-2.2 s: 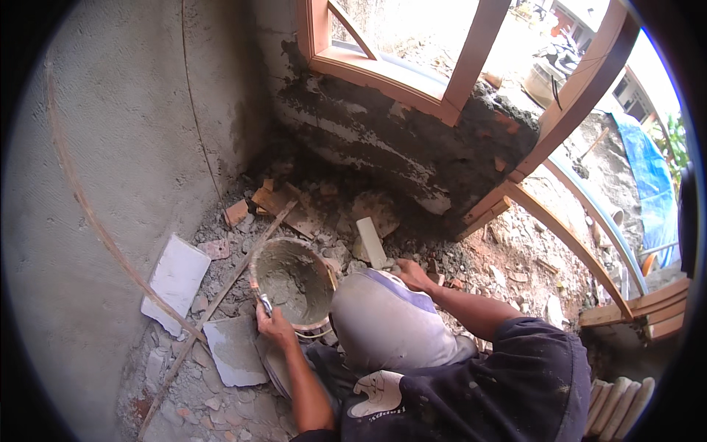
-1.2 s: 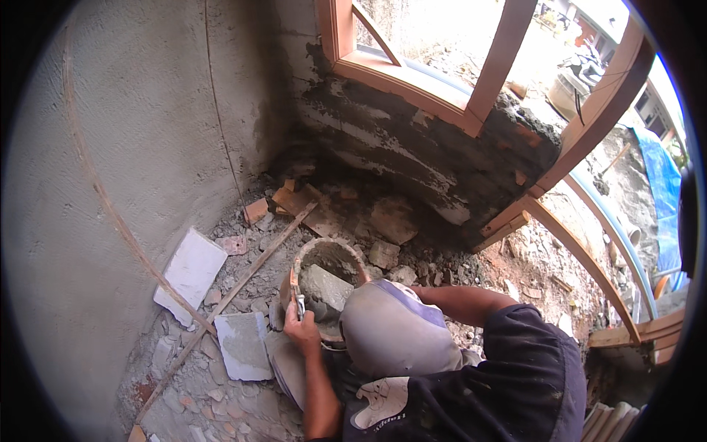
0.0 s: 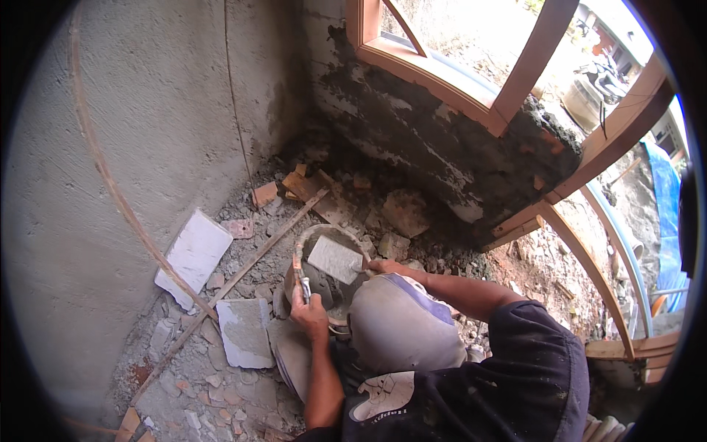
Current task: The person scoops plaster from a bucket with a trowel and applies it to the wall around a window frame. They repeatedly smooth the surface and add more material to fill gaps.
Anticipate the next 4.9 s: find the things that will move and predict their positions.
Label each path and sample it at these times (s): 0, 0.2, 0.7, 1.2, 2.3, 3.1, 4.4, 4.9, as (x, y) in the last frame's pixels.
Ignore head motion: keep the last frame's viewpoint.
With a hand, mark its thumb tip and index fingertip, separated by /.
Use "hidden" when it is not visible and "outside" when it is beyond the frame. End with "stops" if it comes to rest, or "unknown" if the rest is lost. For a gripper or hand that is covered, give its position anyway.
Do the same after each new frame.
plaster-coated bucket: (327, 278) (331, 268) (332, 268) (324, 278) (333, 275) (337, 267) (300, 283) (312, 271)
wooden-handled trowel: (345, 263) (359, 270) (352, 274) (344, 279) (340, 285) hidden (356, 167) (344, 261)
left hand: (314, 297)/(300, 285) (344, 295)/(331, 279) (347, 294)/(333, 276) (305, 301)/(294, 288) (320, 297)/(309, 283) (337, 289)/(323, 276) (285, 306)/(271, 299) (297, 291)/(283, 281)
right hand: (371, 279)/(372, 273) (367, 278)/(369, 272) (366, 284)/(363, 274) (374, 300)/(369, 293) (369, 287)/(370, 284) (374, 305)/(372, 304) (351, 183)/(350, 187) (370, 277)/(362, 264)

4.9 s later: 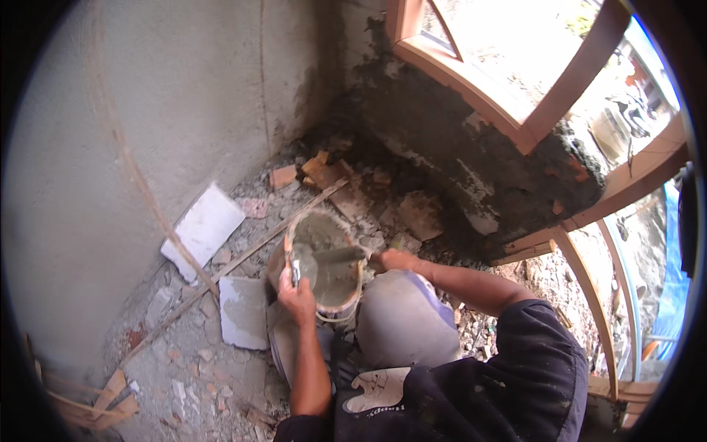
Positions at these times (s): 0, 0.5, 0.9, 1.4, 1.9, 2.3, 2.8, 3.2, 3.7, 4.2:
plaster-coated bucket: (320, 261) (338, 243) (328, 245) (327, 240) (340, 227) (326, 244) (285, 274) (287, 276) (341, 249) (346, 231)
wooden-handled trowel: (353, 255) (347, 259) (356, 249) (360, 250) (352, 268) (347, 244) (294, 267) (387, 201) (347, 243) (356, 248)
left hand: (303, 279)/(290, 266) (310, 259)/(304, 245) (303, 259)/(294, 242) (313, 259)/(302, 241) (332, 263)/(320, 243) (303, 265)/(291, 250) (266, 298)/(254, 287) (267, 302)/(255, 292) (329, 271)/(315, 255) (344, 266)/(333, 245)
right hand: (377, 274)/(371, 261) (367, 267)/(353, 257) (369, 257)/(366, 248) (368, 267)/(371, 260) (364, 289)/(362, 285) (369, 267)/(367, 255) (333, 281)/(328, 268) (391, 222)/(391, 223) (359, 270)/(355, 258) (364, 268)/(365, 261)

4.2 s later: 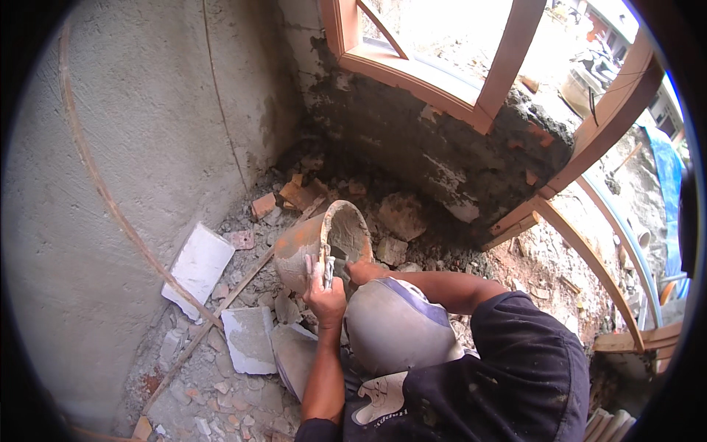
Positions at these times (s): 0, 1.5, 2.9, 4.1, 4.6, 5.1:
plaster-coated bucket: (325, 245) (280, 292) (315, 248) (274, 292) (307, 261) (304, 257)
wooden-handled trowel: (342, 261) (425, 288) (329, 284) (404, 267) (343, 243) (307, 231)
left hand: (329, 279)/(316, 261) (263, 316)/(251, 306) (310, 283)/(293, 267) (255, 315)/(244, 305) (291, 282)/(281, 265) (290, 280)/(278, 264)
right hand: (354, 278)/(354, 271) (428, 292)/(427, 294) (341, 293)/(333, 293) (423, 288)/(424, 290) (356, 248)/(350, 241) (336, 256)/(331, 245)

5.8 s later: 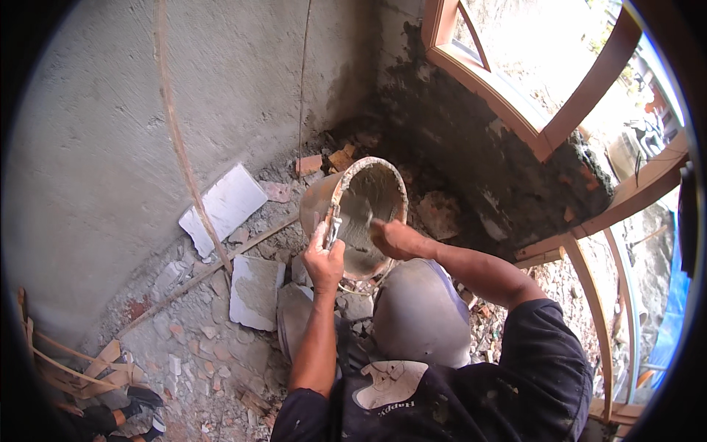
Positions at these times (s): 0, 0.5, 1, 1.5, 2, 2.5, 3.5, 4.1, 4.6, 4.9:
plaster-coated bucket: (356, 215) (360, 211) (314, 229) (277, 246) (293, 246) (295, 252) hidden (177, 387) (556, 375) (634, 385)
wooden-handled trowel: (372, 225) (372, 256) (361, 214) (409, 251) (440, 276) (375, 194) (538, 346) (551, 400) (602, 430) hidden
left hand: (337, 240)/(327, 221) (359, 243)/(350, 221) (286, 251)/(276, 241) (249, 264)/(241, 259) (265, 262)/(256, 250) (271, 269)/(262, 259) outside (166, 420)/(164, 410) (518, 424)/(504, 417) unknown
right hand: (379, 241)/(379, 234) (373, 257)/(374, 264) (385, 248)/(381, 245) (412, 296)/(406, 288) (443, 299)/(441, 300) (388, 235)/(386, 217) (530, 388)/(536, 385) (531, 434)/(527, 432) unknown

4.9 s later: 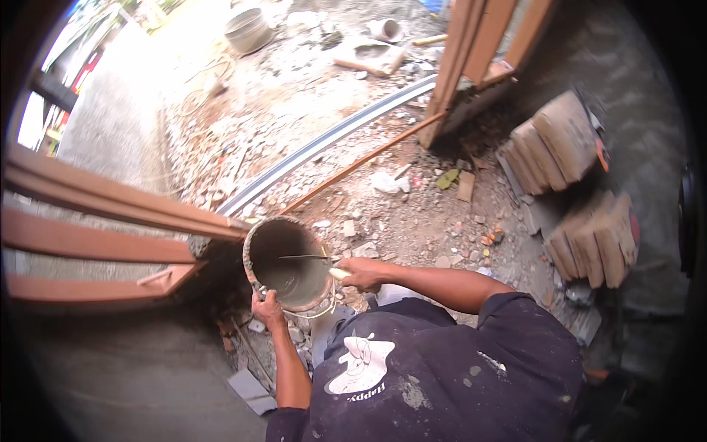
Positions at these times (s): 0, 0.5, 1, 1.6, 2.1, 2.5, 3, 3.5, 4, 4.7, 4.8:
plaster-coated bucket: (287, 263) (365, 212) (380, 192) (352, 190) (341, 190) (344, 185) (365, 178) (398, 168) (446, 148) (434, 173) (439, 169)
wooden-handled trowel: (318, 261) (369, 223) (381, 215) (357, 237) (402, 206) (506, 205) (479, 143) (469, 191) (454, 160) (456, 111) (466, 114)
left hand: (272, 293)/(270, 293) (333, 230)/(325, 232) (350, 205)/(341, 204) (340, 225)/(335, 208) (310, 193)/(305, 195) (317, 185)/(314, 187) (345, 180)/(341, 178) (379, 174)/(373, 174) (422, 138)/(418, 153) (392, 196)/(387, 201) (382, 223)/(377, 227)
right hand: (344, 282)/(341, 276) (372, 235)/(373, 226) (380, 229)/(383, 221) (357, 227)/(349, 231) (409, 232)/(394, 221) (496, 209)/(493, 210) (470, 155)/(475, 158) (460, 202)/(463, 208) (458, 186)/(465, 177) (454, 142)/(463, 137) (460, 145)/(469, 143)

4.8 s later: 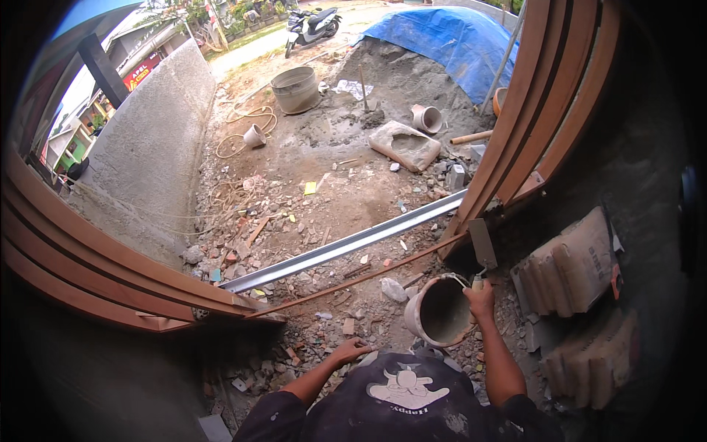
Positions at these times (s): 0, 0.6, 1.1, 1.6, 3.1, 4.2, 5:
plaster-coated bucket: (440, 311) (479, 313) (479, 350) (483, 333) (463, 282) (407, 223) (351, 147)
wooden-handled trowel: (482, 256) (514, 307) (508, 346) (514, 327) (479, 238) (426, 157) (392, 85)
left hand: (373, 348)/(368, 348) (364, 355)/(358, 359) (370, 335)/(362, 341) (374, 350)/(366, 360) (359, 376)/(358, 382) (103, 270)/(91, 301) (91, 271)/(90, 287)
right hand: (467, 290)/(477, 286) (490, 317)/(494, 320) (489, 349)/(490, 355) (495, 338)/(497, 341) (470, 268)/(473, 263) (419, 178)/(420, 180) (379, 101)/(382, 103)

